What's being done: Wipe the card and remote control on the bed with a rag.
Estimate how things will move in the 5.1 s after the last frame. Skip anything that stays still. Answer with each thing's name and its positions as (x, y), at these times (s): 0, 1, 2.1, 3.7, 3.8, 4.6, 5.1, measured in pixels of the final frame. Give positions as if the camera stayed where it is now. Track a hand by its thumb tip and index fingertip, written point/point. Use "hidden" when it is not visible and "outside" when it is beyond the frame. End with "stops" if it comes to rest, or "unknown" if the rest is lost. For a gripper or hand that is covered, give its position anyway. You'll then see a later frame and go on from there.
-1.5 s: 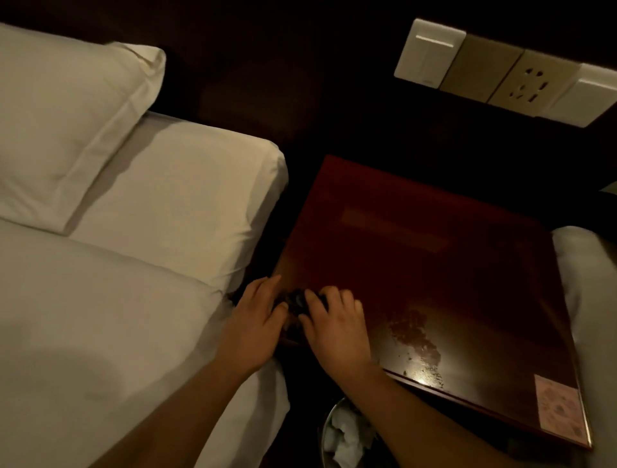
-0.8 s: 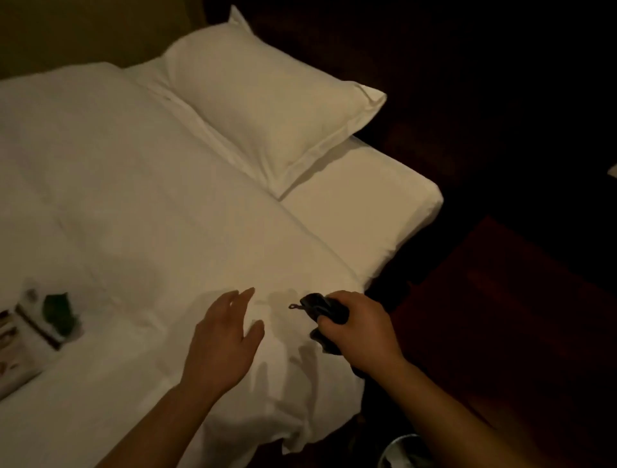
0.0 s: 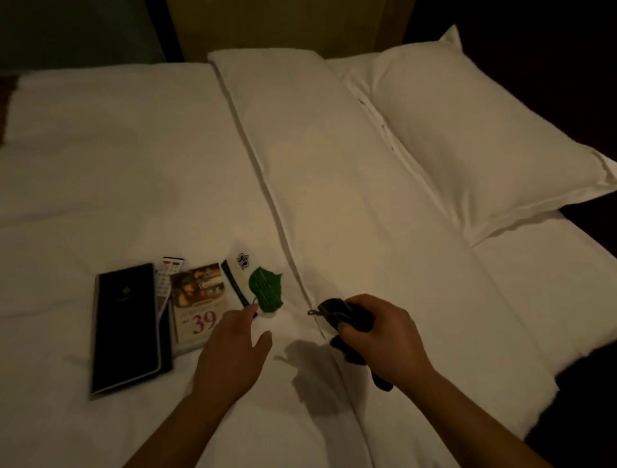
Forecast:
dark rag: (350, 328) (320, 280) (229, 313) (272, 326) (280, 318) (253, 347) (280, 335)
white card with green leaf: (253, 282) (260, 278) (266, 294) (249, 322) (258, 331) hidden hidden
left hand: (268, 330)/(253, 303) (234, 252)/(237, 258) (219, 310)/(228, 302) (257, 337)/(263, 326) (265, 375)/(266, 349) unknown
right hand: (344, 328)/(340, 315) (314, 278)/(313, 257) (229, 310)/(228, 291) (262, 305)/(260, 290) (276, 298)/(273, 294) (248, 335)/(246, 324) (281, 311)/(279, 308)

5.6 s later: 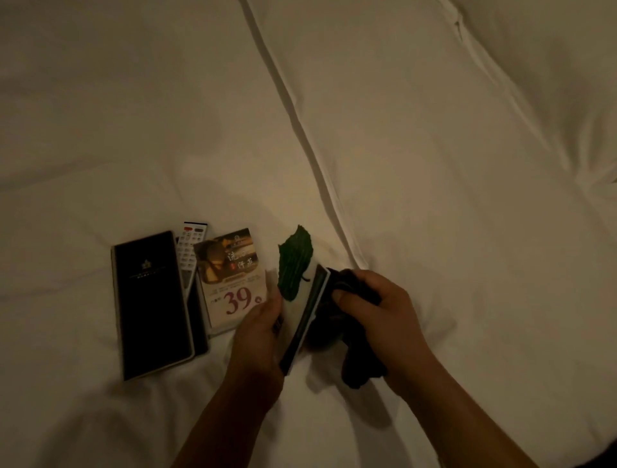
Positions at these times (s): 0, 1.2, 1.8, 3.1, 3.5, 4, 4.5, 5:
dark rag: (345, 323) (356, 290) (294, 308) (323, 333) (300, 342) (290, 296) (293, 328) (288, 351)
white card with green leaf: (299, 294) (286, 266) stops
acrylic sign with 39 advert: (232, 280) (232, 280) (216, 281) (254, 310) (275, 348) (262, 341) (245, 321) (238, 323)
left hand: (283, 287)/(297, 282) (277, 292)/(264, 271) (193, 275)/(205, 271) (209, 289)/(237, 293) (284, 300)/(288, 285) (255, 299)/(295, 292) (214, 269)/(275, 257) (225, 264)/(260, 274)
right hand: (335, 294)/(332, 279) (357, 270)/(358, 255) (283, 304)/(292, 265) (312, 319)/(296, 303) (288, 308)/(278, 285) (286, 291)/(277, 267) (288, 327)/(272, 312) (285, 353)/(264, 341)

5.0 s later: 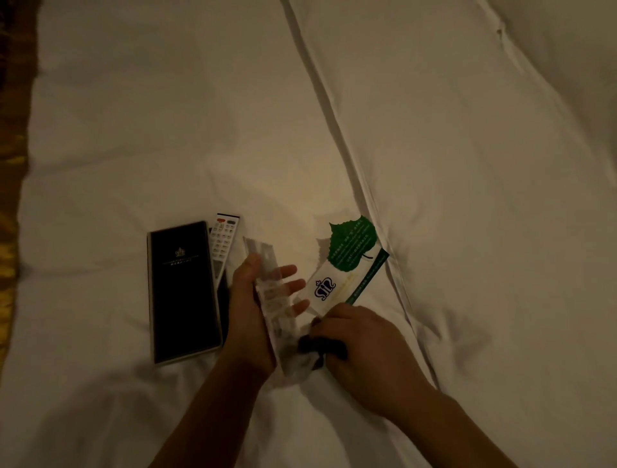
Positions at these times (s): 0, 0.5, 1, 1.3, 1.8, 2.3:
dark rag: (322, 347) (350, 321) (326, 336) (335, 364) (326, 334) (304, 338)
acrylic sign with 39 advert: (276, 314) (287, 301) (272, 305) (265, 297) (268, 319) (268, 319)
left hand: (269, 254)/(295, 268) (264, 289)/(272, 278) (239, 316)/(247, 313) (237, 301)/(242, 293) (205, 312)/(188, 297) (194, 302)/(191, 295)
right hand: (319, 349)/(298, 335) (347, 327)/(330, 309) (311, 333)/(314, 309) (327, 369)/(324, 350) (325, 339)/(317, 313) (303, 340)/(293, 322)

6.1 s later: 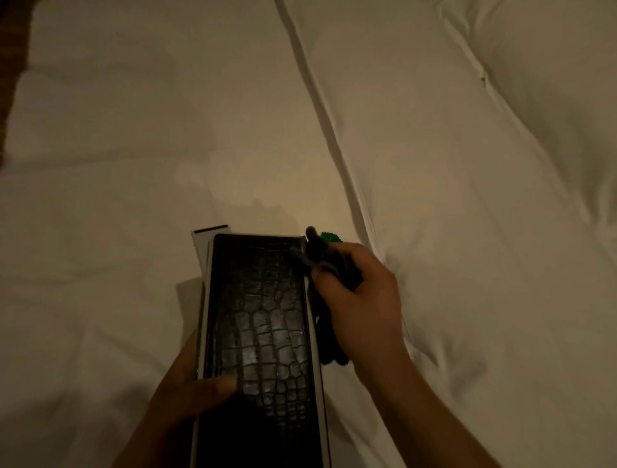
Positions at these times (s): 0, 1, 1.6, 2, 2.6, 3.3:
dark rag: (330, 285) (322, 356) (336, 359) (356, 339) hidden hidden
black leather holder with white remote: (260, 347) (233, 321) (238, 301) (283, 317) hidden hidden
left hand: (234, 378)/(233, 324) (221, 328)/(216, 291) (231, 316)/(225, 279) (276, 313)/(271, 270) unknown
right hand: (320, 270)/(314, 253) (306, 346)/(299, 322) (336, 328)/(338, 301) (317, 341)/(336, 296) unknown

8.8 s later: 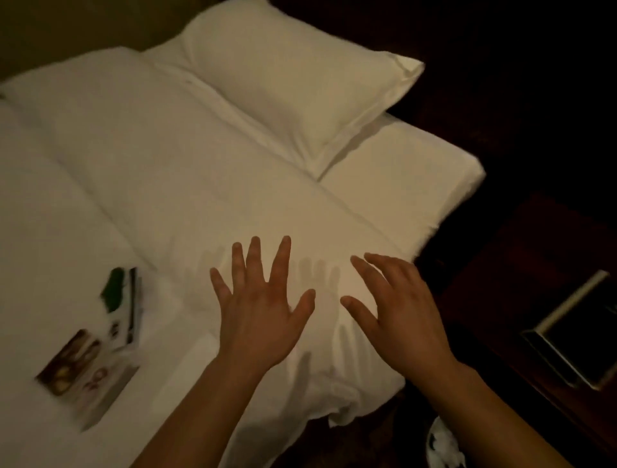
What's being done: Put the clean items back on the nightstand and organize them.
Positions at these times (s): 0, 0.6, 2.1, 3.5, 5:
white card with green leaf: (122, 304) (122, 304) (145, 247) hidden outside
acrylic sign with 39 advert: (87, 376) (87, 376) (63, 307) outside (615, 197)
left hand: (311, 287)/(282, 236) (107, 363)/(69, 334) (19, 322)/(10, 304) outside outside
right hand: (346, 297)/(358, 259) (147, 328)/(159, 296) (153, 273)/(159, 277) unknown

